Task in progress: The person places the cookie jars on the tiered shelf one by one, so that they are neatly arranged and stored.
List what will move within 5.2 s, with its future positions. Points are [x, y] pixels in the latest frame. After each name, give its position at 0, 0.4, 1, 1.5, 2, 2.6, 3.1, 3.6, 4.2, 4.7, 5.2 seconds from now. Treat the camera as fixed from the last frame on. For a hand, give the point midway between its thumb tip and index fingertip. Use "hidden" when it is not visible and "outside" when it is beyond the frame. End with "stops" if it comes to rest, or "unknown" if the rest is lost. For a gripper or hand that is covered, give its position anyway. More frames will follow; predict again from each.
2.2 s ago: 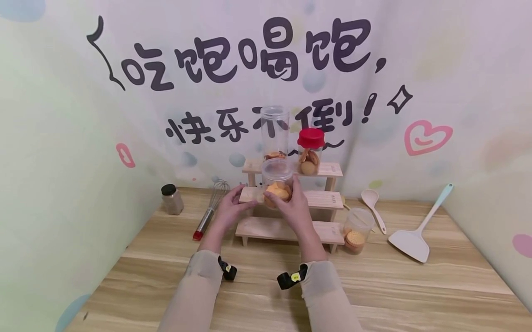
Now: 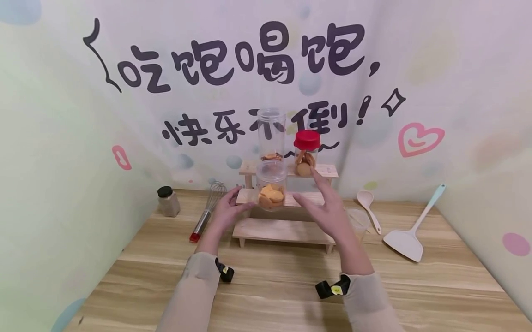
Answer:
right hand: [303, 182] [333, 197] [355, 213] [350, 225] [345, 233] [344, 236] [344, 236] [344, 235] [344, 235] [349, 232] [353, 229]

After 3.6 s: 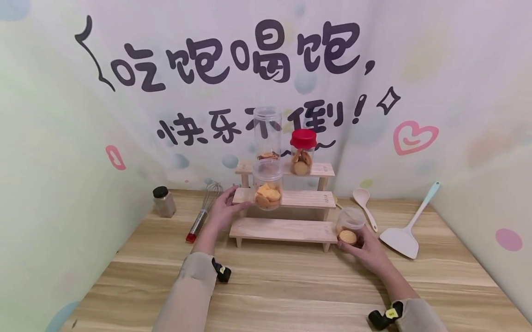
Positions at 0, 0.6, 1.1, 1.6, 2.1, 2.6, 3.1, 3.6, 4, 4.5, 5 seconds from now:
small clear-lidded cookie jar: [350, 228] [350, 228] [355, 225] [359, 223] [366, 204] [362, 195] [346, 191] [319, 187] [317, 186] [316, 188] [309, 187]
right hand: [341, 234] [341, 233] [346, 231] [349, 227] [354, 209] [348, 200] [334, 198] [310, 192] [307, 192] [306, 194] [302, 195]

